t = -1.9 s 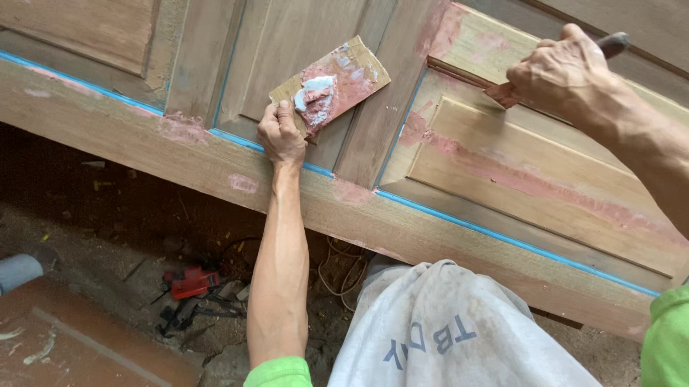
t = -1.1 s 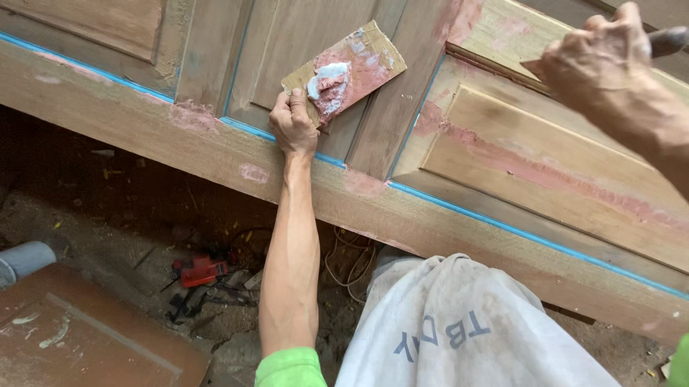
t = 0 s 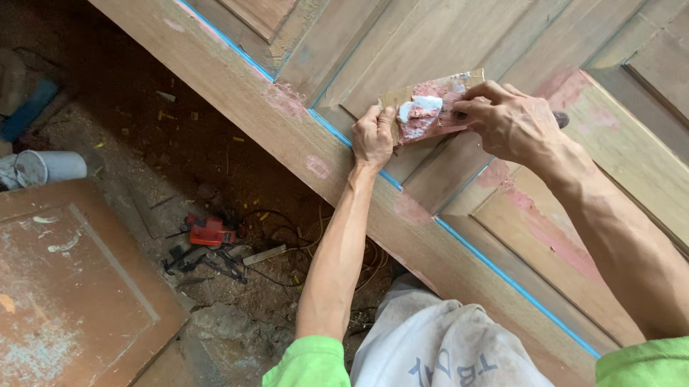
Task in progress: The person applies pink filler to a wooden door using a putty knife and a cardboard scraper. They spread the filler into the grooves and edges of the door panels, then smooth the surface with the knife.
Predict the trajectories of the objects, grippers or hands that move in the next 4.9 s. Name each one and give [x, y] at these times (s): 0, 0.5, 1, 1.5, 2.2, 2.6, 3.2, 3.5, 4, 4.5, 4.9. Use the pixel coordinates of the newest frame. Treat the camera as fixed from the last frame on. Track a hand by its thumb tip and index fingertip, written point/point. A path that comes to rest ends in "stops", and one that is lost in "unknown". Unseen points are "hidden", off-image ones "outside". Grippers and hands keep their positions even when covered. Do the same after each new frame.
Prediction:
cardboard piece with pink and white filler: [433, 108] [435, 106] [448, 96] [449, 98] [449, 100] [449, 100] [441, 104] [434, 104] [431, 108] stops
putty knife with dark handle: [504, 116] [516, 114] outside [672, 147] [681, 166] outside [569, 218] [552, 197] [537, 192] [549, 204] [538, 221]
right hand: [471, 127]/[456, 106] [487, 129]/[485, 123] [673, 168]/[676, 166] [629, 155]/[666, 162] [644, 174]/[658, 182] [645, 161]/[664, 171] [570, 202]/[590, 199] [557, 185]/[586, 185] [535, 179]/[559, 171] [540, 192]/[568, 185] [551, 201]/[552, 195]

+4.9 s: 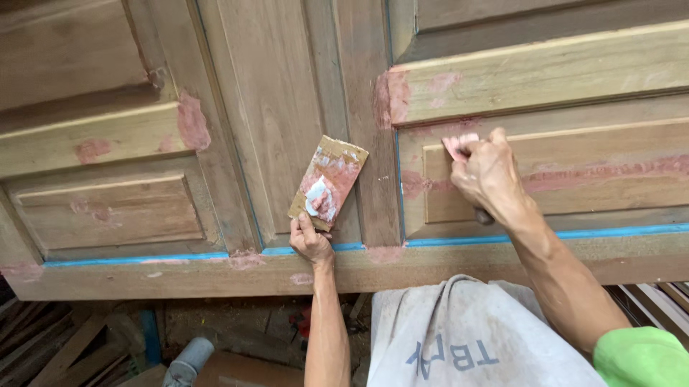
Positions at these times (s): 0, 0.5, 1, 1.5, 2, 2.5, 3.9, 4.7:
cardboard piece with pink and white filler: [328, 182] [327, 181] [326, 182] [326, 183] [330, 182] [330, 182] [341, 195] [467, 183]
putty knife with dark handle: [472, 180] [468, 162] [473, 174] [469, 163] [474, 172] [461, 167] [514, 234] [627, 240]
left hand: [299, 214]/[314, 218] [299, 213]/[312, 217] [298, 214]/[311, 215] [298, 214]/[311, 216] [300, 214]/[313, 217] [301, 212]/[315, 217] [316, 234]/[321, 222] [437, 218]/[442, 205]
right hand: [464, 157]/[461, 149] [451, 156]/[459, 136] [460, 159]/[464, 139] [451, 155]/[460, 134] [463, 151]/[459, 147] [446, 152]/[451, 135] [504, 217]/[491, 210] [631, 223]/[599, 210]

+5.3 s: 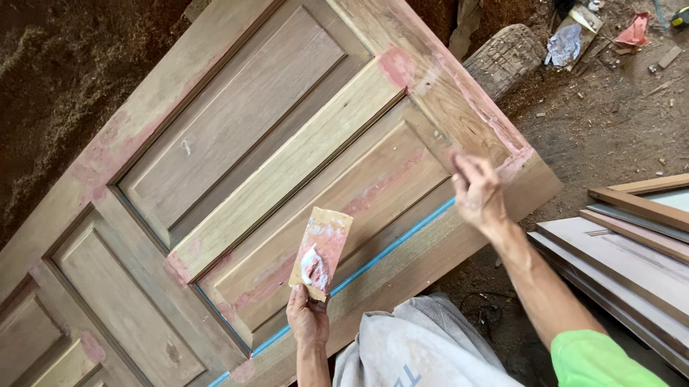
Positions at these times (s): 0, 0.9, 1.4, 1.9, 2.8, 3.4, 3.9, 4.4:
cardboard piece with pink and white filler: [321, 253] [328, 242] [327, 236] [320, 239] [261, 250] [221, 299] outside outside
putty knife with dark handle: [465, 181] [499, 179] [431, 138] [380, 148] [302, 258] [299, 278] [244, 349] [210, 386]
left hand: [297, 285]/[304, 274] [301, 271]/[310, 261] [299, 266]/[307, 256] [295, 271]/[304, 262] [247, 291]/[257, 272] [221, 351]/[228, 331] outside outside
right hand: [456, 173]/[457, 159] [485, 175]/[481, 162] [420, 139]/[407, 121] [368, 136]/[358, 135] [301, 267]/[287, 253] [300, 285]/[283, 280] [237, 352]/[233, 340] outside/[202, 377]

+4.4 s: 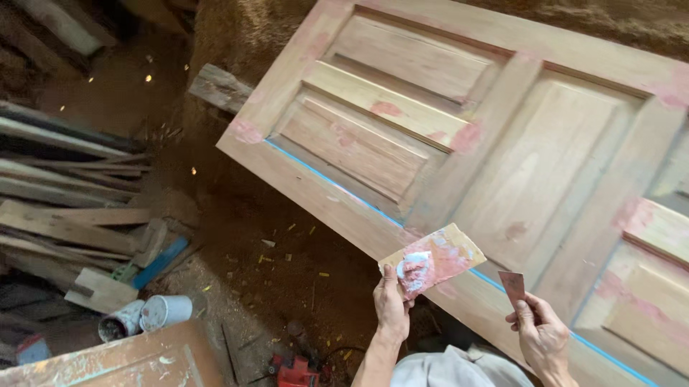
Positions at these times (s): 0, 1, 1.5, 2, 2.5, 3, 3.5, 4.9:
cardboard piece with pink and white filler: [432, 260] [354, 181] [306, 153] [313, 150] [294, 123] [294, 134] [295, 142] [298, 135]
putty knife with dark handle: [521, 309] [416, 193] [320, 172] [304, 166] [305, 174] [299, 166] [311, 174] [346, 112]
left hand: [387, 267]/[406, 270] [316, 189]/[337, 192] [270, 149]/[289, 158] [285, 138]/[298, 153] [260, 115]/[277, 124] [261, 126]/[277, 137] [264, 136]/[278, 145] [270, 129]/[286, 139]
right hand: [521, 303]/[519, 293] [412, 190]/[413, 186] [321, 173]/[319, 164] [303, 168]/[304, 160] [300, 175]/[305, 169] [298, 167]/[299, 161] [308, 175]/[310, 172] [337, 116]/[338, 108]

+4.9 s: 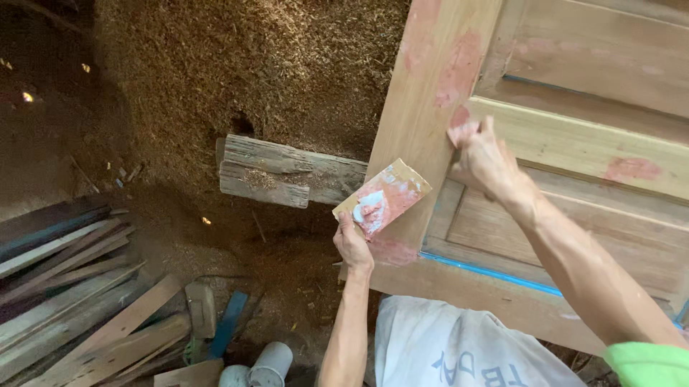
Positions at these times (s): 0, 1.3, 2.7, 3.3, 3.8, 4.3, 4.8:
cardboard piece with pink and white filler: [382, 200] [395, 197] [394, 188] [397, 190] [399, 187] stops
putty knife with dark handle: [474, 159] [483, 75] [443, 200] [481, 113] [491, 94] [483, 115] [456, 34]
left hand: [339, 213]/[355, 203] [351, 202]/[370, 199] [353, 196]/[370, 207] [356, 196]/[370, 199] [357, 195]/[370, 198] [362, 196]/[373, 201] [360, 193]/[375, 201]
right hand: [458, 169]/[448, 146] [475, 87]/[460, 80] [429, 215]/[408, 204] [473, 127]/[460, 109] [475, 85]/[473, 78] [468, 103]/[455, 105] [446, 29]/[440, 21]

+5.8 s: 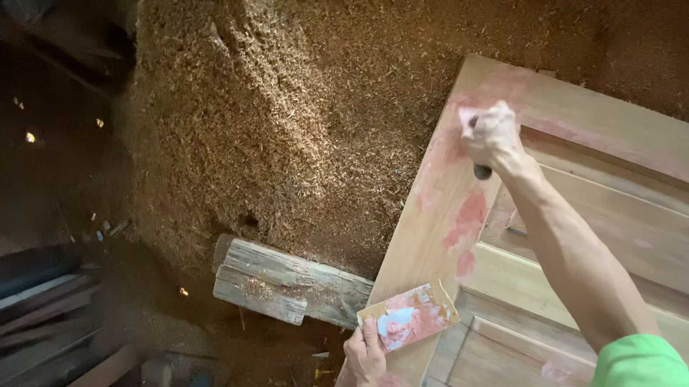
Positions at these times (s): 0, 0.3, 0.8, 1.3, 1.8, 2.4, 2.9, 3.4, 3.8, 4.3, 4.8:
cardboard piece with pink and white filler: [408, 317] [411, 313] [406, 316] [395, 328] [394, 323] [389, 289] [378, 299] [390, 300] [383, 296] [366, 259] [470, 350]
putty knife with dark handle: [476, 143] [477, 129] [517, 152] [514, 143] [518, 145] [565, 162] [607, 173] [566, 162] [558, 144] [633, 226] outside
left hand: [368, 319]/[375, 324] [371, 318]/[375, 319] [366, 321]/[373, 321] [362, 308]/[370, 307] [357, 304]/[366, 302] [351, 287]/[360, 283] [342, 288]/[354, 282] [353, 300]/[363, 294] [345, 297]/[354, 292] [361, 249]/[372, 247] [487, 331]/[492, 328]
right hand: [470, 129]/[466, 129] [470, 116]/[466, 120] [509, 135]/[505, 143] [512, 142]/[514, 141] [514, 138]/[507, 141] [563, 144]/[549, 133] [604, 154]/[605, 154] [571, 146]/[559, 138] [554, 154]/[548, 136] [631, 225]/[627, 209] outside

